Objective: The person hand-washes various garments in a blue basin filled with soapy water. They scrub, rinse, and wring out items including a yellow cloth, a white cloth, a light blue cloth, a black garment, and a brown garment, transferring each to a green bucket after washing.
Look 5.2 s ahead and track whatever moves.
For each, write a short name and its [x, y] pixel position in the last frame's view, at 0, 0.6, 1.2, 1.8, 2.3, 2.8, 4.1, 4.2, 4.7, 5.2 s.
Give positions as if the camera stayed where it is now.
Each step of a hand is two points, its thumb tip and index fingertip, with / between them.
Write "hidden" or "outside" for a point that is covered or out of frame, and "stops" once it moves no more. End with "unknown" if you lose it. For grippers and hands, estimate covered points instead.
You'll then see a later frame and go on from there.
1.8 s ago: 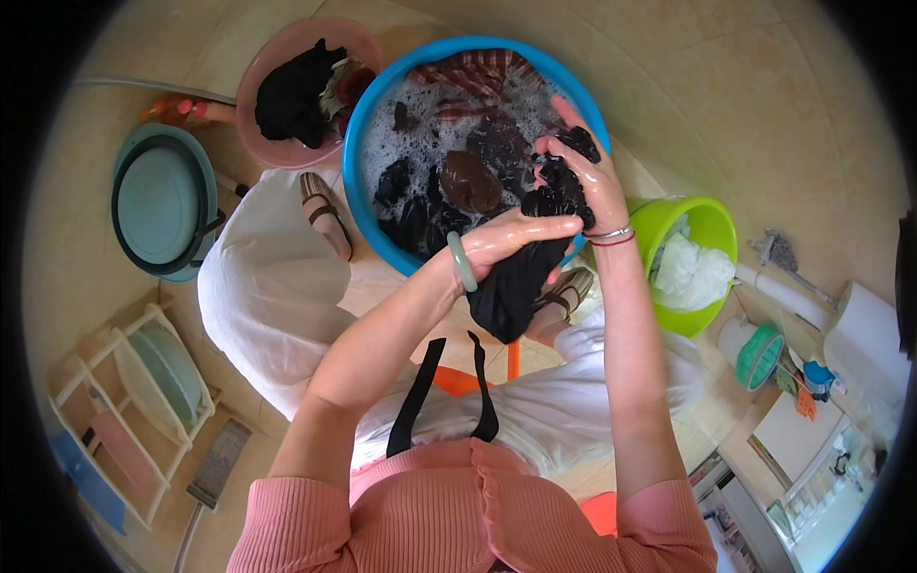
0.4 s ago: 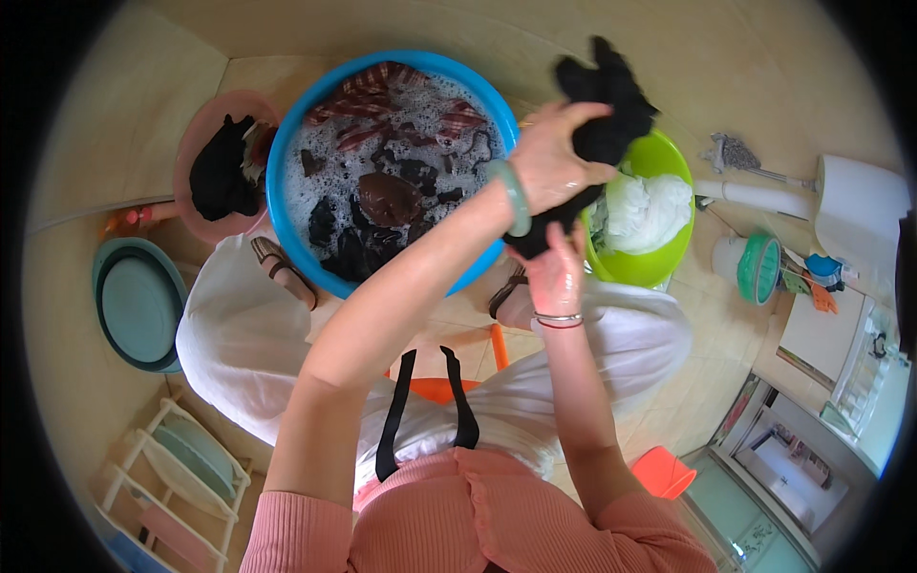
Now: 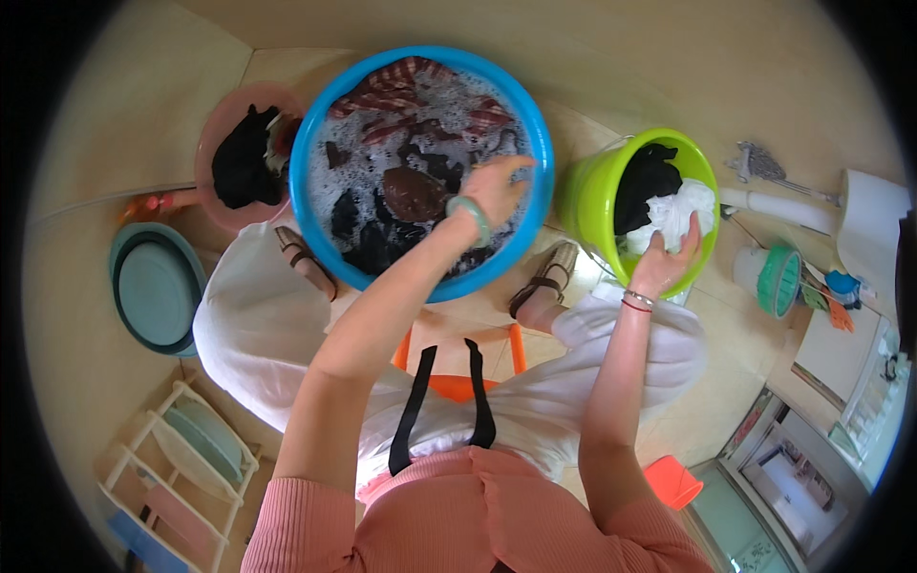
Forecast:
brown garment with white drawstring: [414, 193] [444, 181] [406, 124] [421, 183] [407, 173] [402, 193] [404, 164] [414, 181] [411, 177] [416, 173]
left hand: [521, 189]/[528, 159] [439, 162]/[428, 159] [279, 66]/[288, 58] [413, 191]/[403, 166] [375, 171]/[394, 169] [353, 193]/[381, 182] [382, 144]/[414, 146] [383, 155]/[408, 148] [379, 180]/[398, 172] [374, 153]/[363, 166]
right hand: [657, 225]/[685, 210] [439, 226]/[470, 150] [507, 170]/[522, 133] [424, 195]/[428, 167] [419, 169]/[423, 146] [352, 265]/[355, 239] [411, 187]/[410, 168] [383, 240]/[384, 224] [353, 213]/[370, 206] [451, 153]/[460, 154]

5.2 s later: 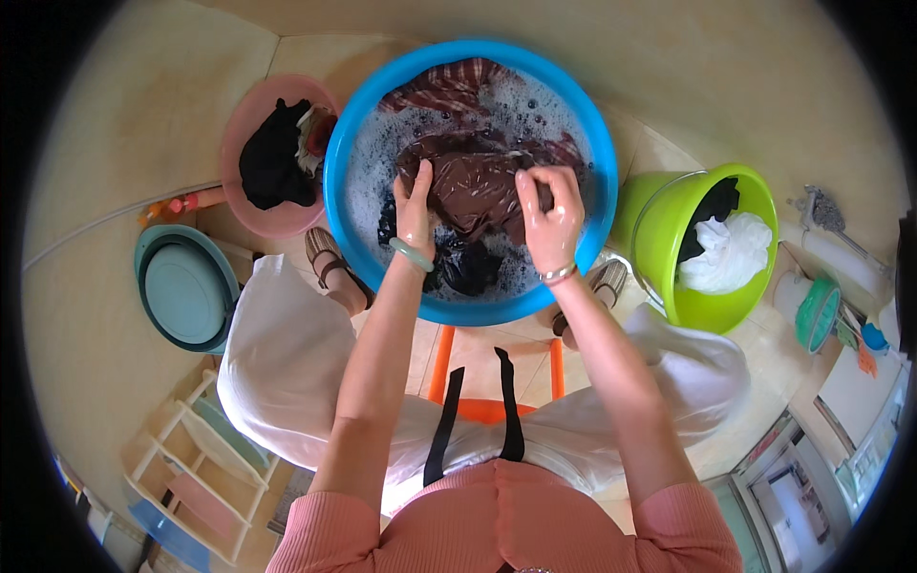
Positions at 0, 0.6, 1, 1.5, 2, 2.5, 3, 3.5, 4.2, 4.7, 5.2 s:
brown garment with white drawstring: [473, 186] [474, 181] [473, 192] [506, 216] [492, 206] [502, 213] [507, 258] [490, 208] [487, 234] [488, 214] [510, 157]
left hand: [426, 165]/[412, 171] [432, 203]/[453, 178] [411, 190]/[418, 182] [472, 215]/[482, 182] [456, 220]/[440, 203] [419, 148]/[414, 145] [475, 224]/[509, 204] [455, 176]/[452, 167] [463, 192]/[457, 179] [451, 190]/[447, 161] [476, 123]/[468, 97]
right hand: [518, 178]/[527, 179] [521, 206]/[528, 153] [526, 209]/[536, 193] [561, 229]/[573, 150] [580, 205]/[570, 186] [582, 214]/[562, 206] [598, 244]/[569, 252] [543, 174]/[544, 150] [494, 189]/[510, 194] [513, 172]/[505, 156] [553, 150]/[541, 127]

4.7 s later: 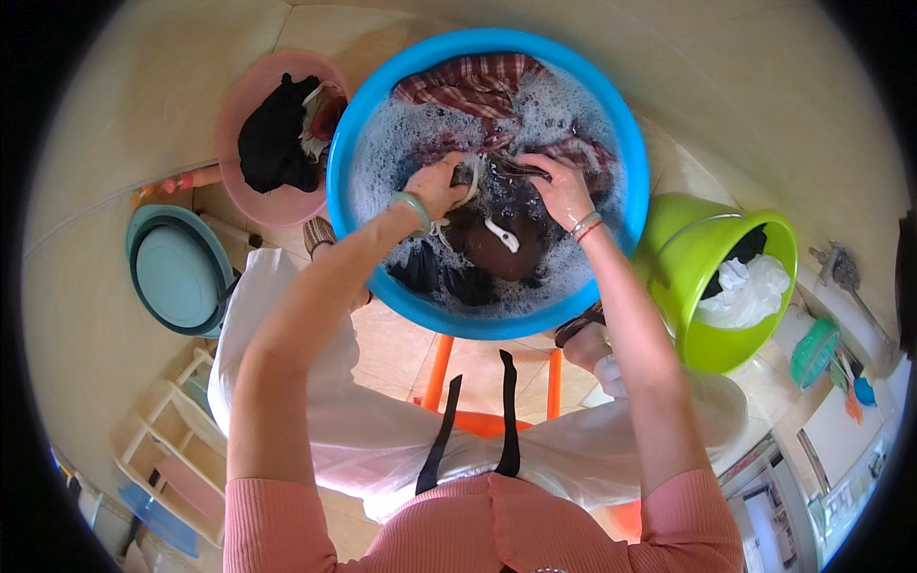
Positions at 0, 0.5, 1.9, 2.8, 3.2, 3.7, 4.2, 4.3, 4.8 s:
brown garment with white drawstring: [502, 222] [554, 199] [585, 342] [537, 230] [523, 257] [522, 243] [536, 185] [530, 180] [542, 250]
left hand: [463, 192]/[462, 158] [519, 152]/[509, 114] [497, 181]/[545, 177] [507, 265]/[540, 260] [493, 294]/[543, 255] [554, 314]/[575, 303] [571, 294]/[560, 273] [568, 291]/[552, 270] [475, 224]/[523, 219]
right hand: [533, 179]/[526, 160] [608, 201]/[599, 170] [605, 524]/[700, 434] [625, 171]/[616, 159] [558, 267]/[521, 248] [556, 196]/[522, 210] [519, 200]/[532, 189] [517, 205]/[534, 190] [532, 240]/[565, 183]

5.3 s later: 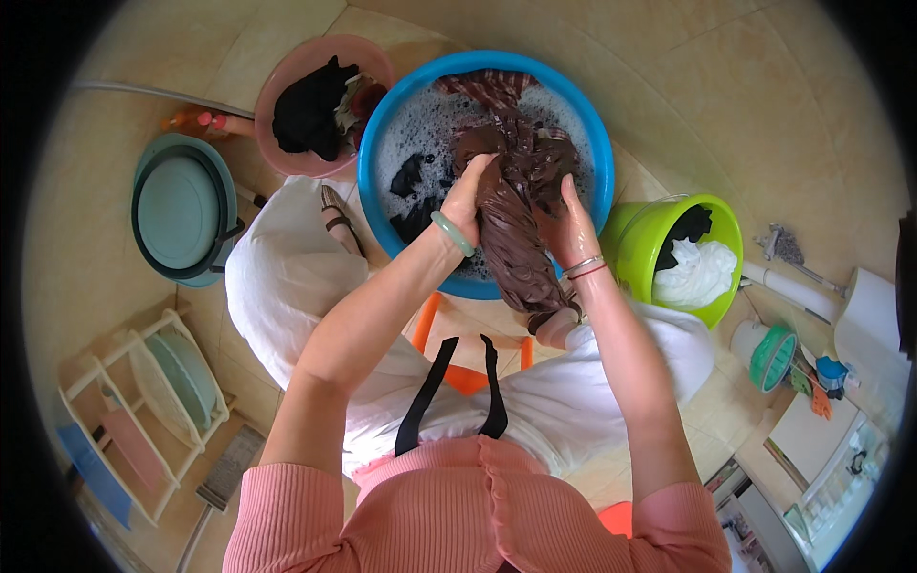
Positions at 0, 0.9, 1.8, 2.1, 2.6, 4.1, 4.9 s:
brown garment with white drawstring: [516, 215] [512, 237] [518, 219] [521, 209] [514, 220] [516, 203] [545, 184]
left hand: [492, 152]/[509, 163] [515, 198]/[510, 177] [542, 185]/[526, 162] [516, 150]/[548, 162] [525, 171]/[560, 193] [545, 196]/[507, 143] [500, 137]/[518, 139]
right hand: [568, 176]/[541, 175] [519, 158]/[542, 155] [586, 128]/[569, 111] [612, 142]/[585, 122] [569, 156]/[543, 122] [527, 164]/[534, 145] [586, 185]/[596, 174]

